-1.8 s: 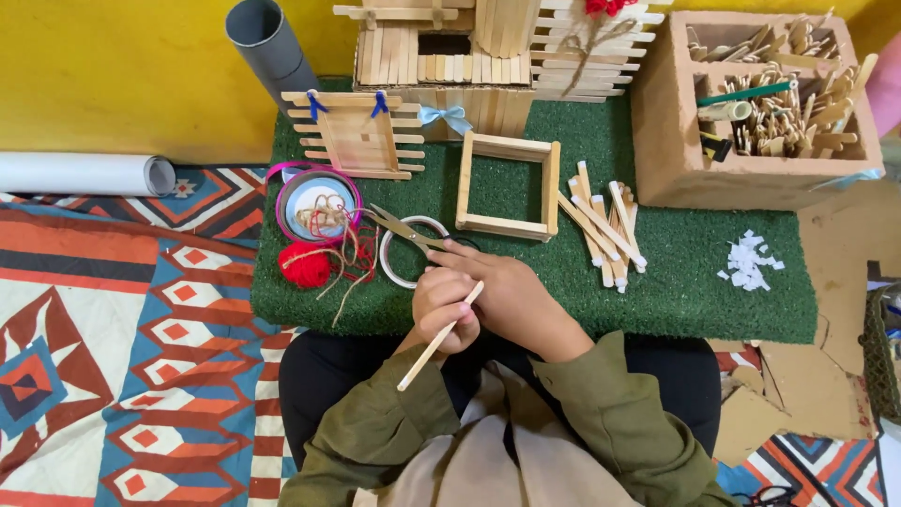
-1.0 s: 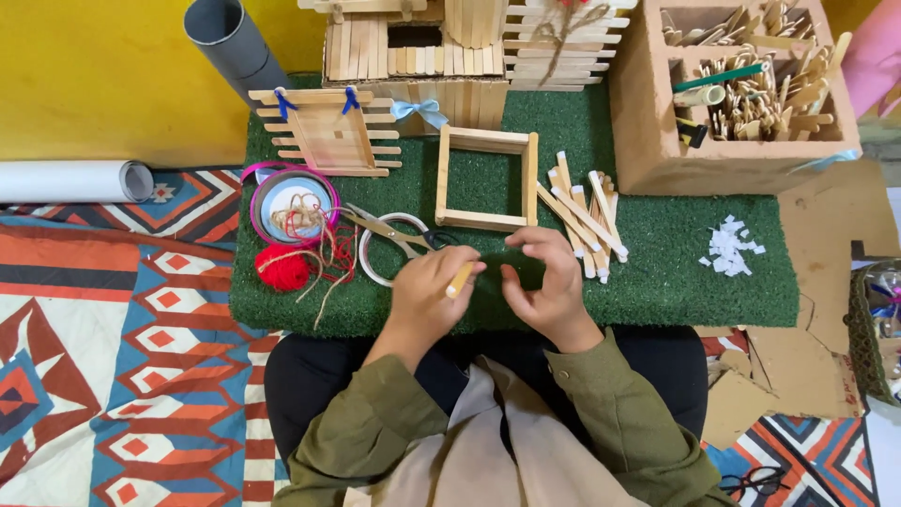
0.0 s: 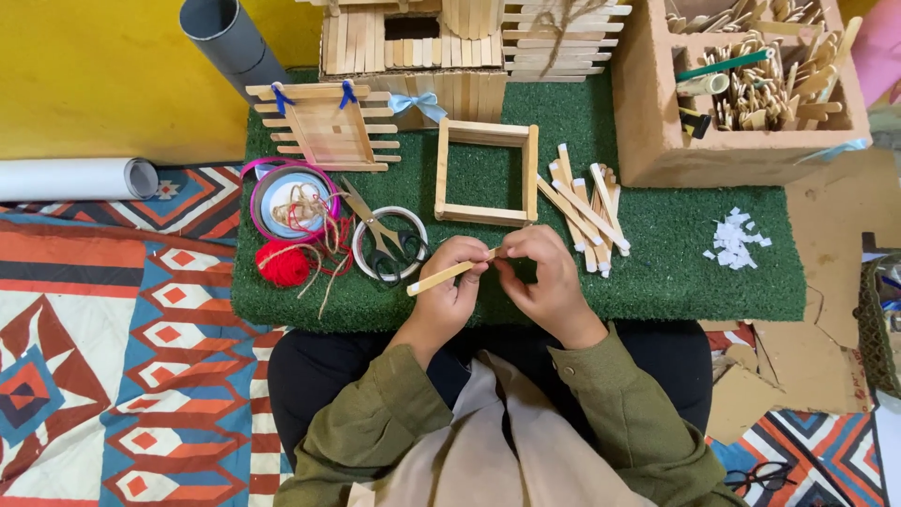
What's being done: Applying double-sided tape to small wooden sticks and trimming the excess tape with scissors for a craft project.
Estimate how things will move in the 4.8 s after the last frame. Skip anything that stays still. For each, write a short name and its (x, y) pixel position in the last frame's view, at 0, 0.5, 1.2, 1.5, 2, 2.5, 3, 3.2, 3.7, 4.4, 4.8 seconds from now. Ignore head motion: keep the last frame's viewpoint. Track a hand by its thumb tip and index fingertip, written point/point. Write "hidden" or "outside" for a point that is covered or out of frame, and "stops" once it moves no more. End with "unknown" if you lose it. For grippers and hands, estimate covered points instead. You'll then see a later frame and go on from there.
right hand: (498, 255)/(508, 250) (498, 247)/(511, 252) (503, 250)/(519, 258) (499, 249)/(511, 261) (500, 250)/(504, 251) (504, 248)/(504, 260) (495, 265)/(495, 259) (503, 266)/(501, 268) (505, 261)/(521, 256) (500, 259)/(501, 256) (499, 257)/(509, 259)

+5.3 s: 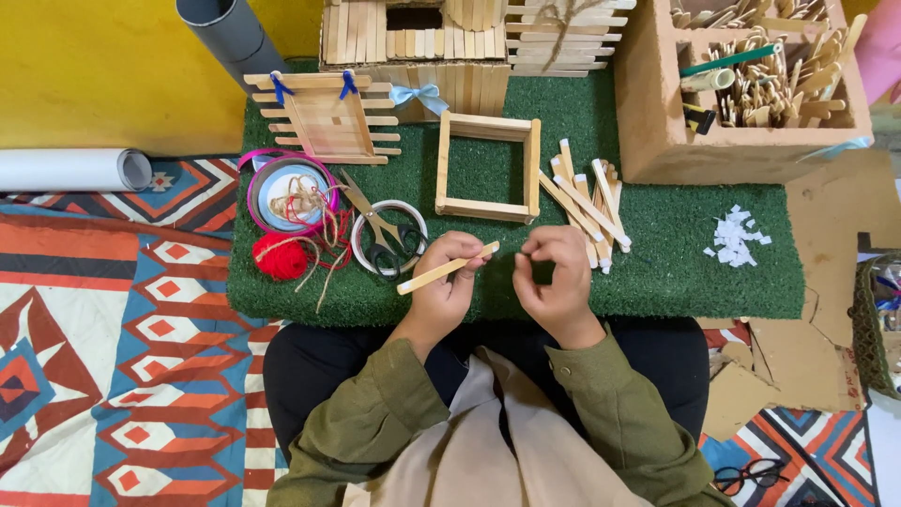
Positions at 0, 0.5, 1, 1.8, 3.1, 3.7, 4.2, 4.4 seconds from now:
right hand: (520, 252)/(534, 259) (502, 252)/(518, 262) (504, 247)/(520, 262) (502, 247)/(504, 248) (502, 250)/(519, 260) (506, 252)/(524, 264) (509, 245)/(508, 261) (511, 248)/(510, 259)

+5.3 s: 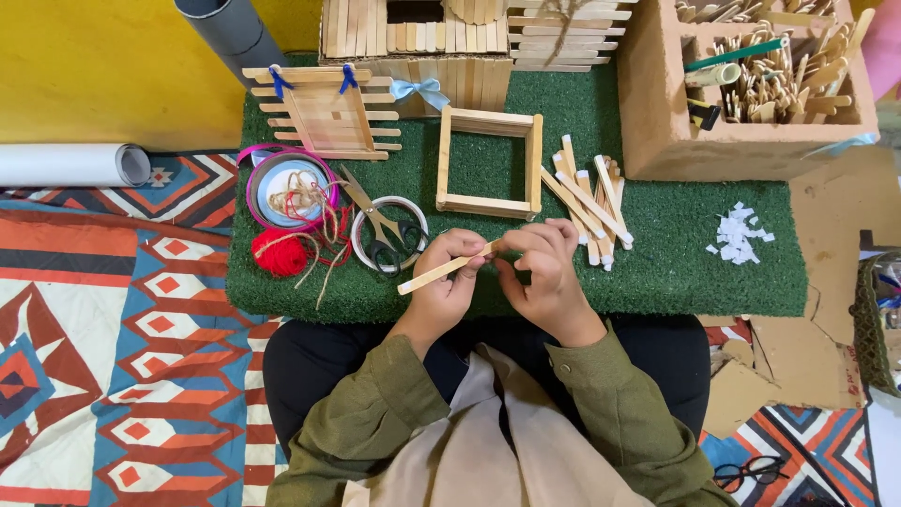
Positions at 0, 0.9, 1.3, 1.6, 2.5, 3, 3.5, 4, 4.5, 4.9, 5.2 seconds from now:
right hand: (498, 252)/(517, 265) (494, 249)/(502, 245) (504, 249)/(519, 262) (511, 247)/(511, 267) (506, 245)/(525, 262) (508, 245)/(512, 264) (513, 245)/(532, 259) (511, 246)/(521, 266) (504, 252)/(516, 243) (502, 258)/(512, 240) (507, 262)/(511, 267)

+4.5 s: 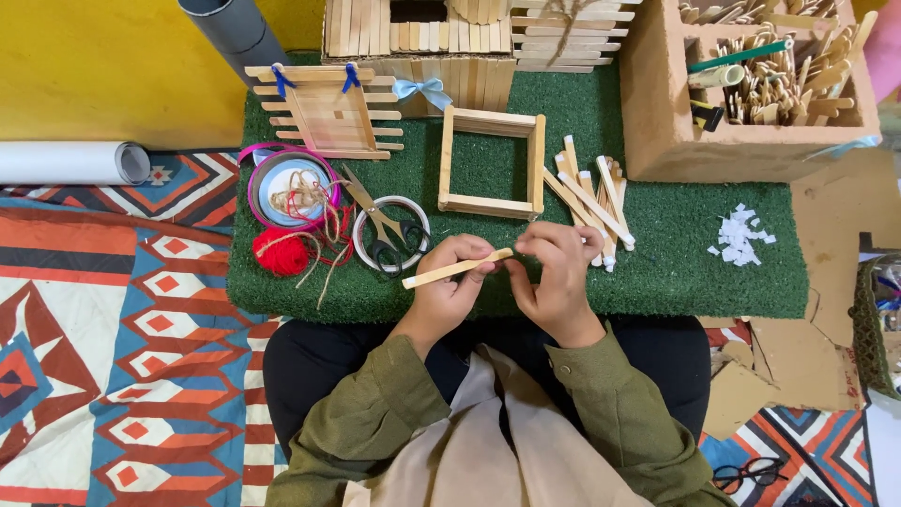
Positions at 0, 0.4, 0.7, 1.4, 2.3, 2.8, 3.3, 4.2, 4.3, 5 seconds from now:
wooden stick with taped ends: (458, 268) (451, 266) (452, 259) (460, 263) (542, 263) (541, 260) (521, 273) (521, 276) (522, 277) (517, 282)
left hand: (494, 260)/(489, 258) (487, 257)/(483, 259) (488, 256)/(484, 257) (489, 273)/(486, 264) (542, 271)/(547, 273) (541, 261)/(561, 248) (523, 262)/(540, 255) (527, 271)/(545, 264) stops
right hand: (505, 252)/(518, 244) (504, 258)/(514, 241) (508, 262)/(513, 267) (760, 236)/(754, 226) (546, 269)/(575, 239) (534, 267)/(563, 254) (525, 278)/(556, 271) (521, 281)/(559, 292) stops

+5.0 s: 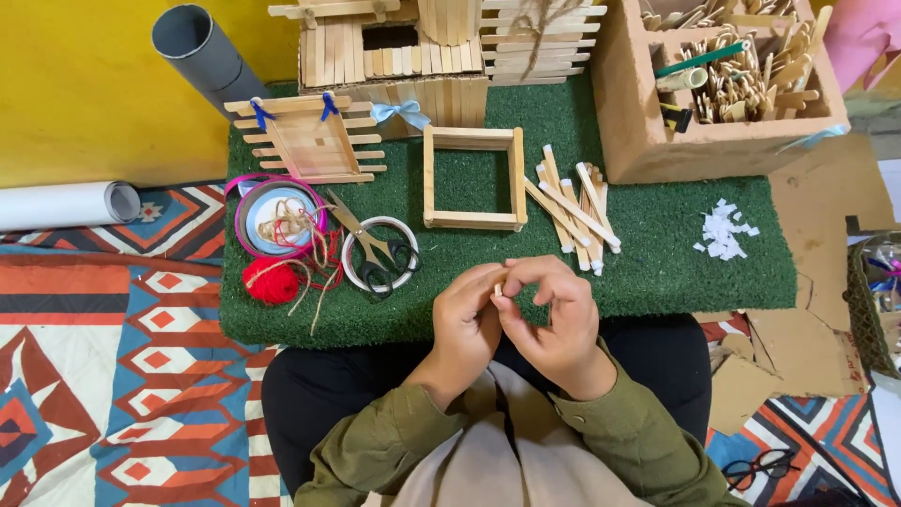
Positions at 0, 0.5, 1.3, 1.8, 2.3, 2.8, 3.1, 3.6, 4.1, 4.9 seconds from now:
wooden stick with taped ends: (498, 290) (497, 296) (496, 302) (497, 296) (501, 301) (498, 301) (497, 302) (492, 294) (505, 273) (454, 242)
left hand: (507, 283)/(521, 273) (514, 287)/(525, 278) (514, 284)/(523, 278) (514, 279)/(520, 275) (516, 292)/(524, 281) (513, 289)/(524, 282) (513, 286)/(521, 282) (513, 284)/(516, 283) (505, 280)/(508, 288) (455, 248)/(468, 224)
right hand: (496, 290)/(535, 298) (494, 291)/(517, 307) (497, 297)/(518, 314) (500, 304)/(536, 312) (499, 305)/(538, 321) (496, 302)/(532, 323) (494, 298)/(525, 319) (498, 296)/(539, 303) (562, 281)/(599, 316) (698, 253)/(687, 226)

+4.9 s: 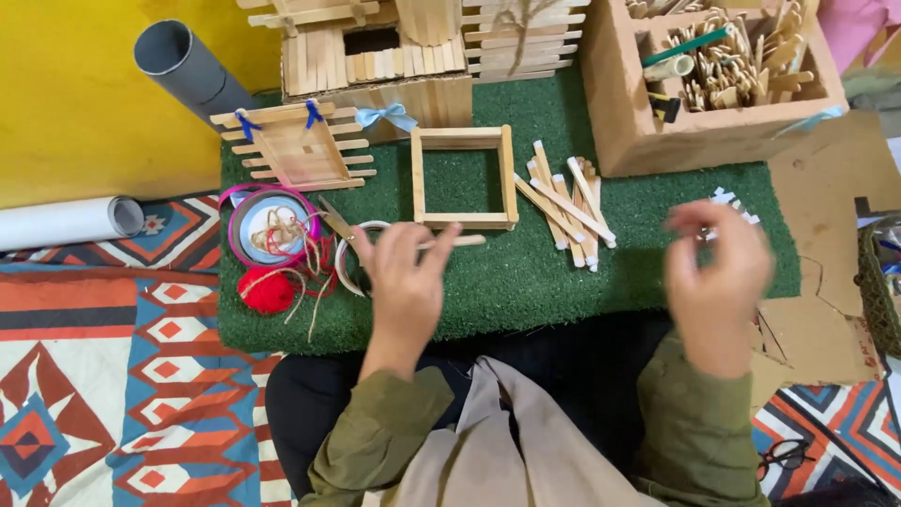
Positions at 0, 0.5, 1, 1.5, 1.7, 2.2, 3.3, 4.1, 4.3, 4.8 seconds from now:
wooden stick with taped ends: (443, 242) (467, 229) (472, 226) (491, 270) stops
square frame of wooden sticks: (463, 177) (463, 177) (461, 183) (476, 224) stops
left hand: (445, 249)/(456, 224) (438, 235)/(403, 194) (425, 231)/(432, 211) (450, 284)/(453, 268) (446, 282)/(451, 269) (447, 280)/(453, 272) (442, 280)/(450, 270) (444, 278)/(454, 267) (443, 279)/(453, 268) (441, 272)/(452, 257)
right hand: (691, 243)/(678, 217) (518, 233)/(514, 229) (518, 225)/(519, 216) (542, 270)/(541, 259) (537, 268)/(535, 257) (536, 268)/(532, 258) (543, 264)/(534, 243) (543, 265)/(539, 253) stops

